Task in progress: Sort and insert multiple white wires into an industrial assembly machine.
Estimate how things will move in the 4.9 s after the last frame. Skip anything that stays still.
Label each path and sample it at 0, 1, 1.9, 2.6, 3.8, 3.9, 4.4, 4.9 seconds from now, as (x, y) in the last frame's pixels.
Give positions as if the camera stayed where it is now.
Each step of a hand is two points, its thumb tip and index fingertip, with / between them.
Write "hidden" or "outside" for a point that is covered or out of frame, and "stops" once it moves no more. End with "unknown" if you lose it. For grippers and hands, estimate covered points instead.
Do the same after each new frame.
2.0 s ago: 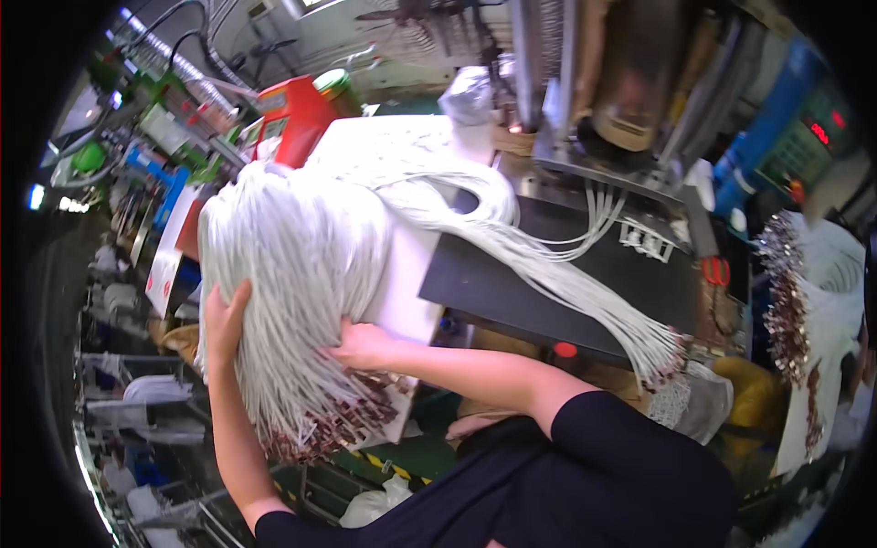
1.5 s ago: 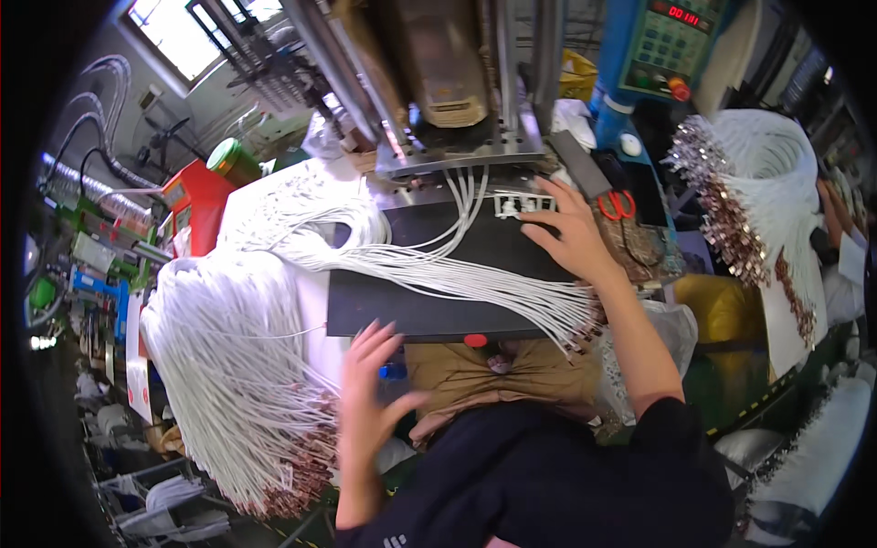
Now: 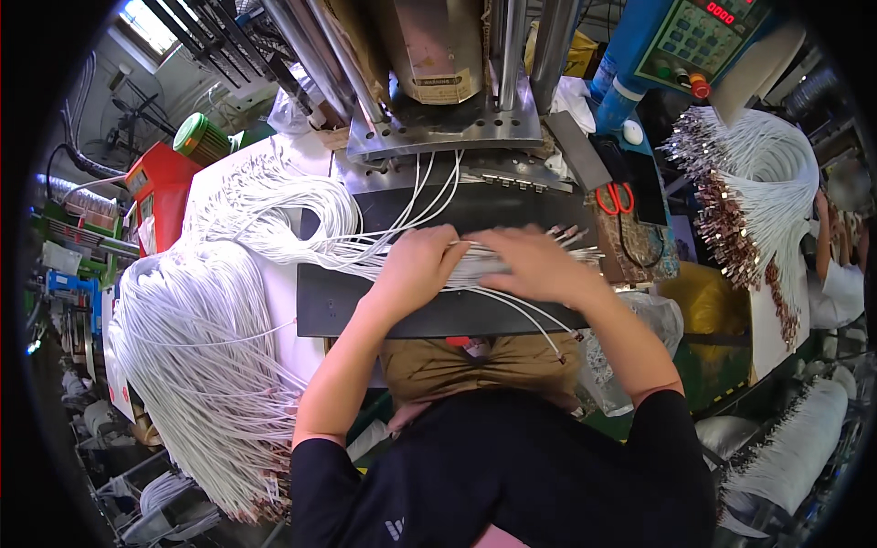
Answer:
metal connector jig bar: (510, 181) (500, 182) (492, 196) (504, 201) (494, 222) stops
set of four white cables: (428, 199) (428, 199) (428, 199) (428, 199) (428, 199) (428, 199) (430, 182) (317, 207)
set of four white cables: (466, 256) (466, 259) (479, 271) (483, 272) (487, 282) stops
left hand: (456, 252)/(443, 252) (480, 199)/(490, 207) (496, 223)/(498, 235) (495, 213)/(500, 229) (481, 237)/(462, 245) (468, 223)/(448, 224) (458, 165)/(444, 167) (313, 184)/(312, 185)
right hand: (495, 256)/(485, 249) (532, 206)/(525, 184) (511, 211)/(503, 200) (512, 222)/(510, 204) (514, 242)/(514, 224) (511, 225)/(511, 211) (474, 105)/(479, 89) (501, 171)/(502, 152)

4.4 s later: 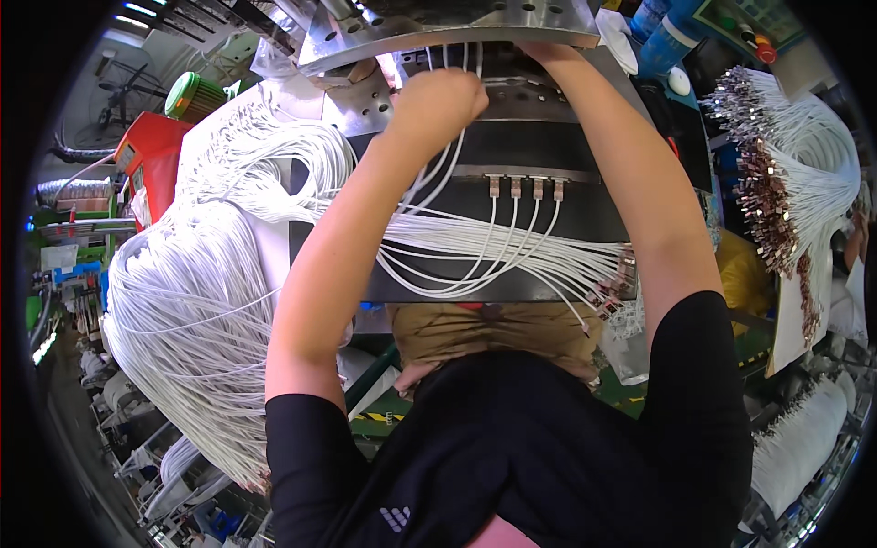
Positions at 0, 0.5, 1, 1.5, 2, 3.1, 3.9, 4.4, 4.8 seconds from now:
metal connector jig bar: (523, 173) (523, 173) (476, 98) hidden hidden hidden hidden hidden hidden
metal connector jig bar: hidden (488, 108) (507, 113) (525, 119) stops
white plastic molding runner: hidden (496, 122) (508, 136) (508, 136) (508, 136) (508, 136) (508, 136) (540, 166) hidden
set of four white cables: (445, 116) (310, 152) hidden hidden hidden hidden hidden hidden hidden
set of four white cables: (515, 236) (515, 236) (489, 185) (460, 141) (460, 145) (468, 131) stops
left hand: (481, 97)/(464, 99) (304, 126)/(304, 126) (515, 222)/(503, 216) (490, 73)/(482, 78) (449, 68)/(439, 36) (375, 301)/(384, 299) (459, 305)/(475, 325) (477, 236)/(479, 202) (374, 185)/(372, 178)
right hand: (501, 31)/(507, 15) (533, 107)/(535, 85) (535, 102)/(532, 92) (507, 2)/outside (467, 67)/(476, 35) (586, 324)/(584, 321) (523, 332)/(515, 345) (561, 166)/(547, 152) (637, 328)/(634, 336)

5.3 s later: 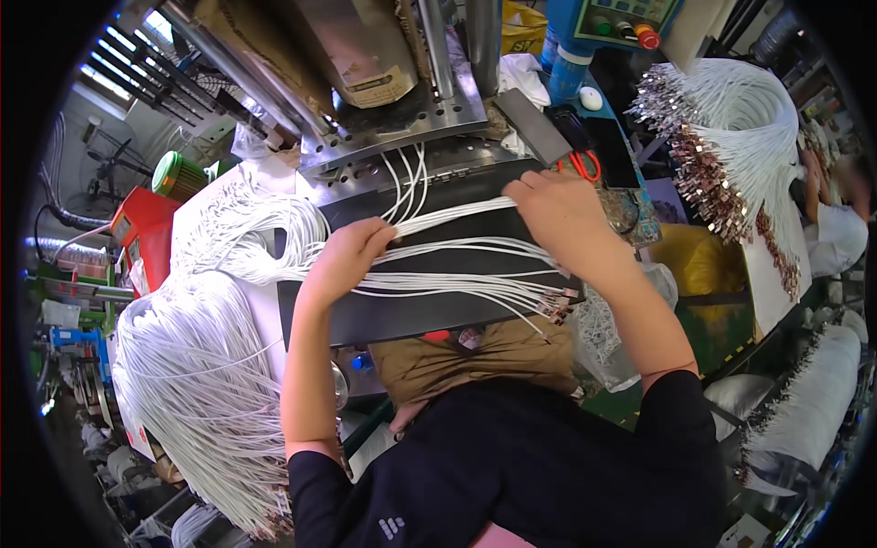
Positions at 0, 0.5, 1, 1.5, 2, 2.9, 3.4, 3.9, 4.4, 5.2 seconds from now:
metal connector jig bar: (459, 171) (459, 171) (459, 171) (463, 184) (450, 193) (458, 196) (474, 190) (474, 192) (468, 199) (457, 207)
set of four white cables: (407, 189) (407, 189) (407, 189) (407, 189) (407, 189) (407, 189) (407, 189) (407, 189) (407, 189) (411, 170)
set of four white cables: (445, 215) (462, 252) (450, 286) (441, 258) (448, 263) (448, 266) (456, 259) (459, 257) (462, 260) (477, 262)
left hand: (398, 235)/(398, 237) (449, 239)/(433, 248) (479, 247)/(490, 261) (450, 203)/(460, 208) (467, 218)/(475, 228) (470, 221)/(476, 235) (457, 219)/(464, 229) (450, 207)/(459, 222) (449, 213)/(453, 231) (432, 149)/(417, 163)
right hand: (517, 236)/(504, 205) (506, 229)/(487, 212) (478, 195)/(467, 179) (478, 196)/(465, 174) (479, 194)/(465, 194) (472, 210)/(467, 198) (479, 211)/(482, 197) (481, 217)/(483, 198) (485, 224)/(484, 207) (433, 78)/(441, 59)

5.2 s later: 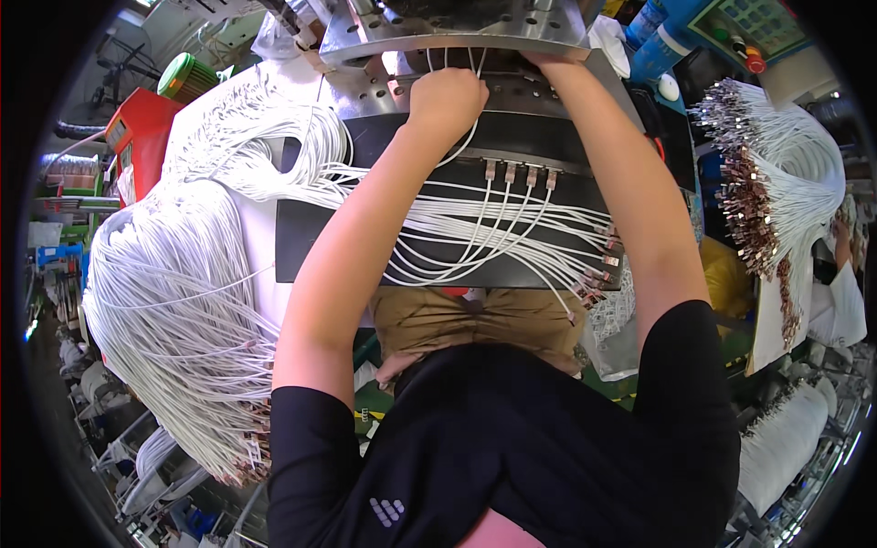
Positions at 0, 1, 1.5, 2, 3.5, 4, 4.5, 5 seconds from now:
metal connector jig bar: (521, 158) (521, 158) (452, 32) hidden hidden hidden hidden hidden
white plastic molding runner: hidden (504, 130) (504, 130) (504, 130) (504, 130) (504, 130) (504, 130) (501, 152)
set of four white cables: (507, 219) (509, 218) (452, 107) (475, 102) (459, 116) stops
left hand: (486, 86)/(463, 98) (497, 238)/(503, 220) (486, 141)/(465, 148) (462, 59)/(452, 51) (359, 290)/(373, 290) (368, 291)/(379, 291) (390, 296)/(416, 306) (492, 241)/(491, 188)
right hand: (505, 12)/outside (562, 155)/(550, 131) (502, 20)/(504, 14) (494, 31)/(508, 12) (569, 318)/(566, 309) (574, 312)/(560, 310) (519, 312)/(510, 319) (537, 152)/(532, 149)

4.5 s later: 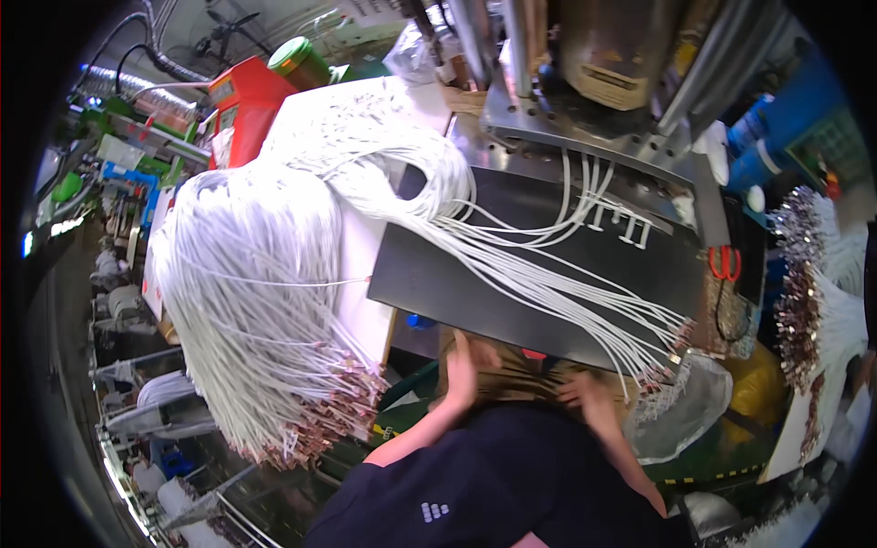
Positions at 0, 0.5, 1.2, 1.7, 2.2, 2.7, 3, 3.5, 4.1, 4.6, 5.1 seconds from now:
metal connector jig bar: (619, 201) (619, 201) (619, 201) (619, 201) (619, 201) (619, 201) (613, 205) (608, 217) (618, 214) (624, 218) (626, 225)
white plastic molding runner: (615, 221) (605, 238) hidden hidden hidden hidden hidden hidden hidden hidden hidden
set of four white cables: hidden hidden (665, 315) (622, 251) (588, 376) (583, 293) (584, 295) stops
left hand: (465, 339)/(485, 354) (577, 315)/(588, 268) (584, 298)/(580, 283) (537, 223)/(526, 230) (595, 342)/(586, 357) (596, 229)/(604, 240) (597, 230)/(602, 231) (613, 255)/(607, 264) (599, 248)/(594, 255) (592, 240)/(586, 249) (603, 250)/(591, 259)
right hand: (576, 382)/(565, 386) (635, 245)/(630, 239) (645, 331)/(666, 306) (633, 278)/(636, 252) (624, 298)/(617, 279) (612, 310)/(605, 294) (631, 226)/(632, 202) (633, 232)/(615, 221) (628, 237)/(620, 220) (626, 242)/(629, 229) (623, 247)/(629, 231)

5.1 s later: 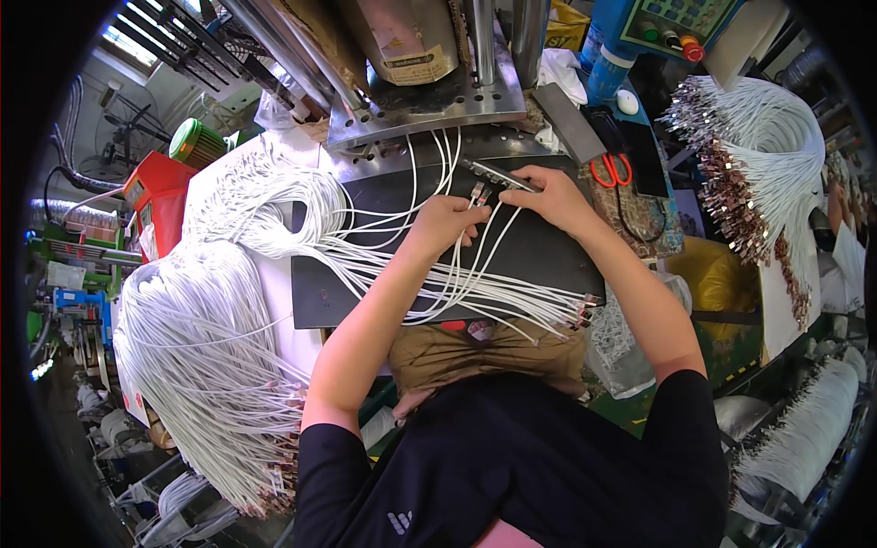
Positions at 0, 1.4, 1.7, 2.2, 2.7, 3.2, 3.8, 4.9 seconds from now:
metal connector jig bar: (502, 177) (495, 189) (498, 187) (493, 195) (493, 195) (493, 195) (417, 100) hidden
set of four white cables: (438, 167) (438, 167) (438, 167) (430, 158) (395, 128) hidden hidden hidden
set of four white cables: (473, 252) (478, 252) (480, 251) (485, 246) (485, 246) (481, 250) (424, 170) (441, 172)
left hand: (487, 207)/(483, 221) (477, 206)/(475, 223) (478, 207)/(476, 225) (410, 119)/(430, 132) (387, 146)/(404, 157) (466, 277)/(467, 263) (460, 195)/(444, 205) (420, 123)/(415, 97)
right hand: (507, 198)/(511, 181) (513, 214)/(509, 195) (514, 211)/(511, 194) (476, 100)/(483, 86) (463, 68)/(467, 59) (528, 168)/(526, 150) (464, 80)/(467, 74) (459, 108)/(460, 93)

